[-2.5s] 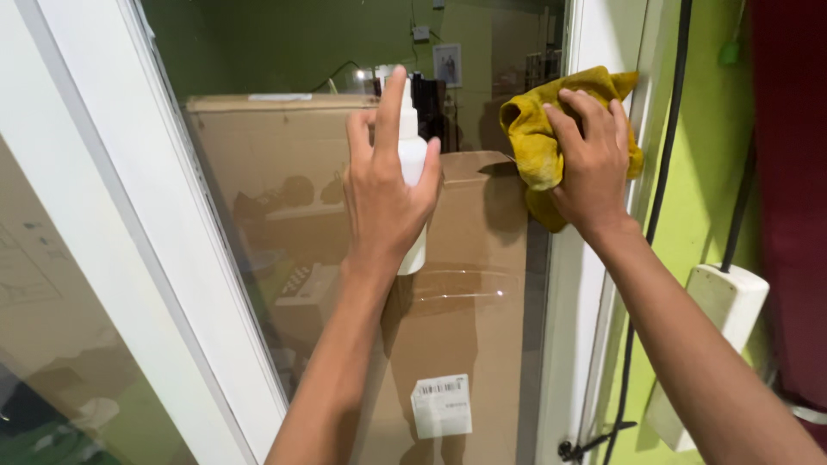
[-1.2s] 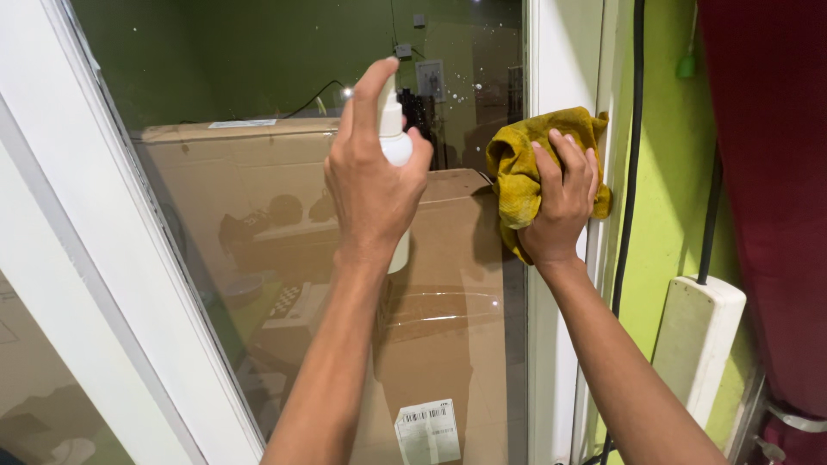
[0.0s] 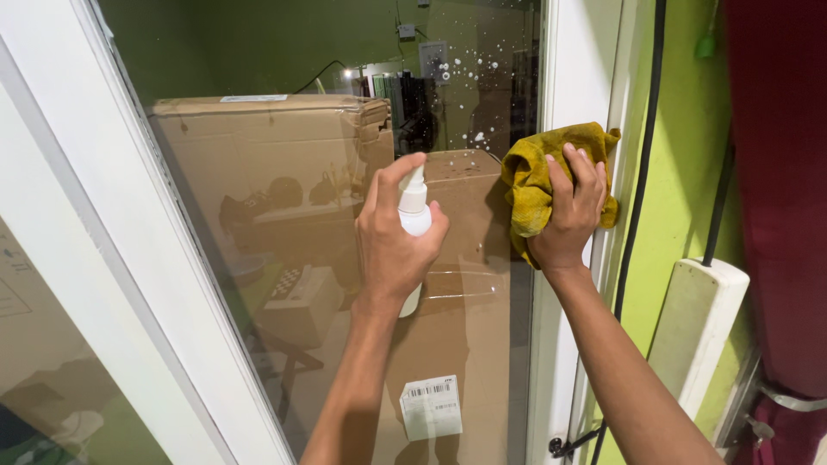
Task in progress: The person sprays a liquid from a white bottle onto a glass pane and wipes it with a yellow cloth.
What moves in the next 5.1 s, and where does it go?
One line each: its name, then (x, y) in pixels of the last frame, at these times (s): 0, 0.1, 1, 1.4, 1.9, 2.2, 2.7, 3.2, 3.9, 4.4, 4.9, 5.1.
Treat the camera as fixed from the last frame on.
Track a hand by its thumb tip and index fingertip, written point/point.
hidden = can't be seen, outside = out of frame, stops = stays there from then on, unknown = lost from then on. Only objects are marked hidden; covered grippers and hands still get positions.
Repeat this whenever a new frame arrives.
white spray bottle: (413, 232) (415, 238) (344, 296) (315, 276) (294, 262) (296, 262) (292, 263) (287, 272) (301, 271) stops
yellow cloth: (553, 187) (554, 189) (497, 242) (484, 233) (403, 227) (379, 245) (453, 232) (458, 226) (378, 228) (481, 210) (432, 206) (375, 223)
left hand: (434, 207)/(417, 158) (436, 210)/(421, 165) (364, 272)/(338, 251) (334, 246)/(314, 236) (302, 216)/(299, 222) (300, 217)/(299, 222) (298, 218)/(296, 225) (296, 227)/(299, 220) (303, 213)/(306, 223) stops
right hand: (526, 185)/(551, 156) (525, 188)/(551, 159) (470, 252)/(490, 222) (449, 237)/(476, 198) (359, 272)/(392, 199) (364, 273)/(356, 223) (437, 229)/(438, 205) (435, 216)/(462, 184) (364, 235)/(358, 195) (457, 204)/(475, 169) (405, 191)/(426, 157) (356, 219)/(362, 180)

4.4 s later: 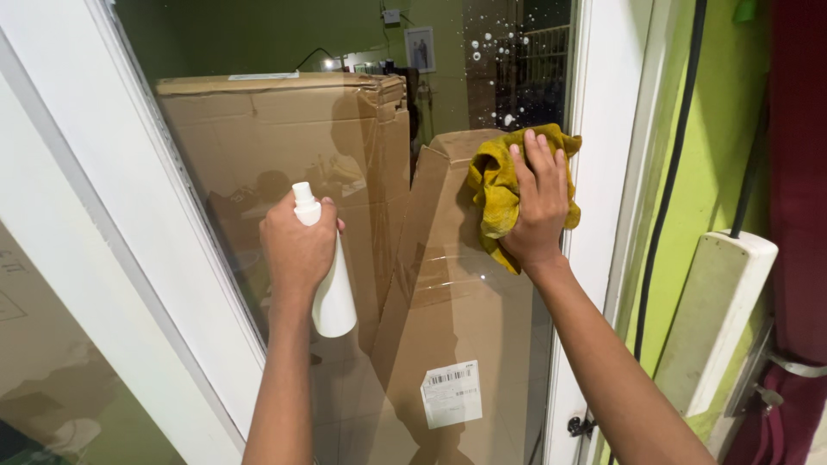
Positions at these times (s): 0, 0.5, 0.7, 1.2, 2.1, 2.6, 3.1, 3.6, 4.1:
yellow cloth: (521, 190) (470, 187) (412, 206) (463, 173) (401, 184) (489, 139) (521, 195) (515, 219) (396, 202)
right hand: (494, 184)/(515, 146) (439, 171)/(465, 134) (390, 202)/(399, 159) (459, 168)/(438, 139) (409, 176)/(389, 134) (475, 160)/(485, 123) (497, 200)/(531, 187) (504, 213)/(528, 215) (377, 225)/(392, 184)

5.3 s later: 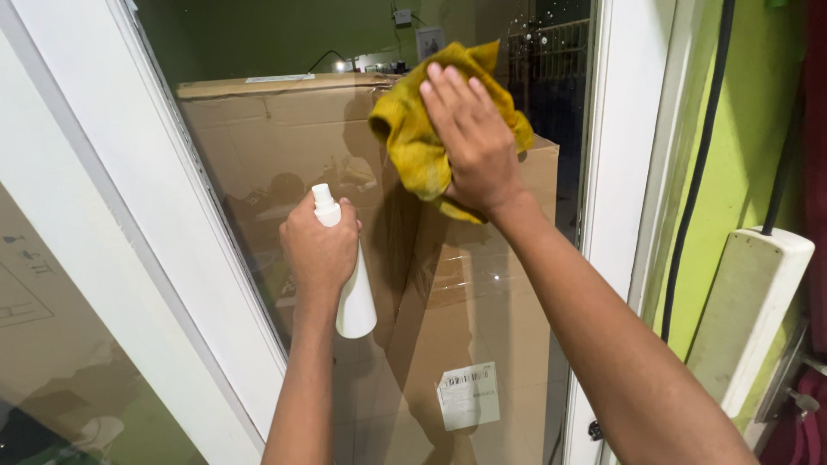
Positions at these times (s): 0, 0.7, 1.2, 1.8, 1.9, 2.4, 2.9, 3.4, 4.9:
white spray bottle: (348, 265) (322, 221) (320, 216) (327, 216) (325, 217) (325, 217) (322, 198) stops
yellow cloth: (446, 127) (530, 92) (526, 113) (432, 103) (411, 118) (500, 53) (533, 135) (537, 110) (540, 52)
left hand: (344, 198)/(344, 212) (324, 149)/(320, 162) (318, 144)/(321, 161) (323, 146)/(327, 161) (322, 146)/(326, 161) (323, 145)/(325, 160) (324, 116)/(326, 137) (320, 113)/(324, 139) (316, 117)/(322, 140)
right hand: (421, 137)/(430, 77) (510, 104)/(519, 47) (518, 116)/(511, 67) (442, 101)/(425, 44) (411, 126)/(401, 66) (513, 51)/outside (517, 132)/(544, 79) (519, 107)/(545, 46) (509, 55)/outside

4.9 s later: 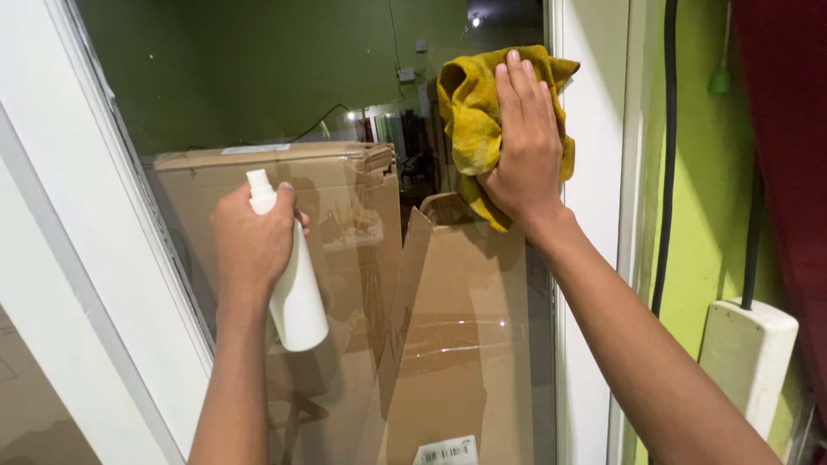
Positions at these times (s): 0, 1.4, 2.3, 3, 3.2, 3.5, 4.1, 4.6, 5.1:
white spray bottle: (289, 264) (171, 281) (163, 285) (167, 287) (169, 285) (167, 286) (170, 284) (254, 240) (263, 242)
yellow cloth: (501, 127) (483, 141) (322, 191) (394, 131) (294, 169) (299, 195) (495, 139) (494, 134) (393, 69)
left hand: (288, 185)/(294, 206) (168, 205)/(169, 217) (144, 203)/(162, 219) (144, 206)/(167, 220) (147, 204)/(167, 221) (144, 205)/(164, 220) (169, 197)/(178, 212) (257, 151)/(268, 170) (262, 156)/(275, 184)
right hand: (474, 129)/(506, 68) (463, 140)/(485, 82) (330, 189)/(283, 158) (369, 128)/(377, 79) (286, 187)/(263, 132) (299, 214)/(259, 178) (472, 141)/(489, 88) (475, 134)/(490, 82) (363, 57)/(379, 4)

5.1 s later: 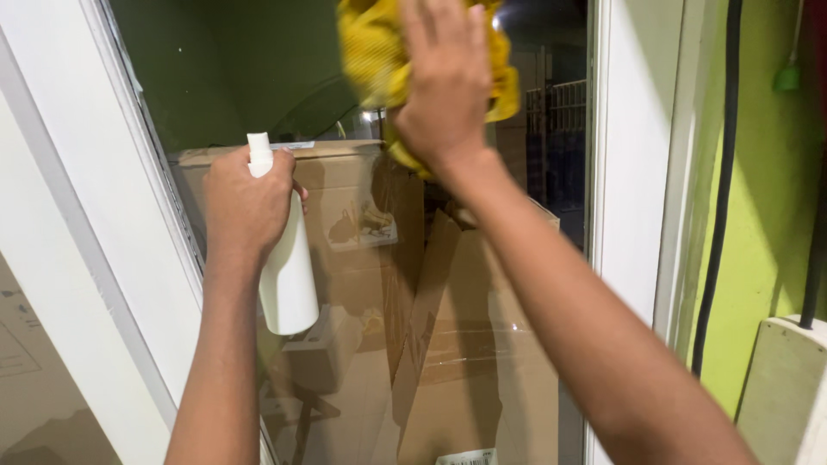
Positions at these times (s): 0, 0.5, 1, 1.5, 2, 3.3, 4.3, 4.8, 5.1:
white spray bottle: (282, 238) (279, 244) (281, 240) (287, 243) (280, 242) (217, 265) (213, 345) (218, 310) (207, 198)
yellow cloth: (420, 65) (427, 61) (498, 58) (359, 96) (527, 43) (507, 80) (375, 273) (406, 198) (425, 147)
left hand: (285, 151)/(296, 180) (280, 159)/(291, 181) (279, 155)/(293, 175) (283, 159)/(298, 179) (277, 158)/(290, 176) (244, 220)/(166, 183) (251, 335)/(174, 253) (251, 271)/(166, 214) (226, 162)/(143, 67)
right hand: (389, 51)/outside (424, 75)/(397, 14) (505, 57)/outside (377, 97)/(318, 50) (503, 32)/outside (500, 92)/(497, 20) (358, 296)/(351, 238) (383, 222)/(390, 162) (386, 153)/(409, 93)

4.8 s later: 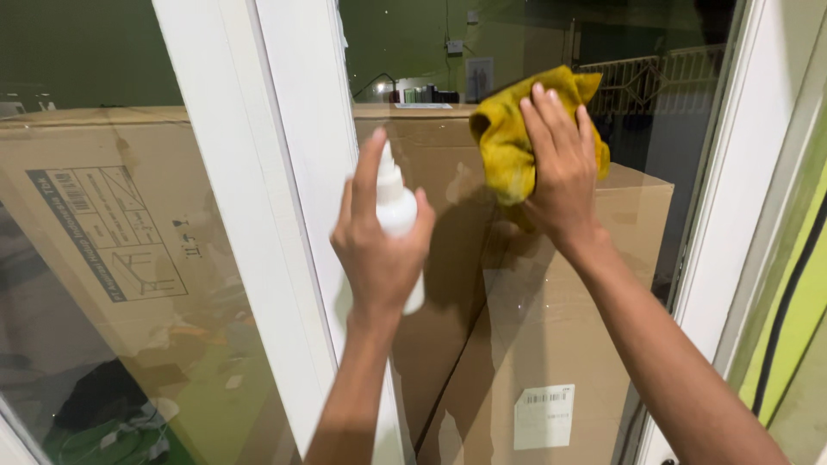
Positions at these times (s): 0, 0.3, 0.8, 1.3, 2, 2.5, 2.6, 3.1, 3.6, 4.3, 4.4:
white spray bottle: (398, 225) (388, 124) (389, 123) (335, 150) (366, 191) (329, 189) (316, 195) (305, 197) (309, 178) (315, 195) (317, 195)
yellow cloth: (535, 139) (556, 90) (563, 89) (568, 95) (569, 110) (575, 132) (569, 138) (409, 154) (516, 105) (488, 95) (440, 100)
left hand: (414, 195)/(376, 132) (399, 93)/outside (401, 84)/(388, 12) (347, 108)/(316, 41) (381, 151)/(367, 98) (344, 136)/(320, 120) (316, 130)/(306, 135) (310, 131)/(302, 129) (322, 127)/(298, 107) (323, 131)/(306, 141) (325, 133)/(306, 143)
right hand: (503, 164)/(528, 103) (511, 96)/(551, 35) (531, 80)/(568, 34) (536, 87)/(574, 39) (531, 104)/(576, 53) (542, 129)/(581, 83) (537, 137)/(576, 90) (410, 158)/(408, 110) (484, 107)/(516, 49) (452, 99)/(489, 40) (411, 107)/(430, 45)

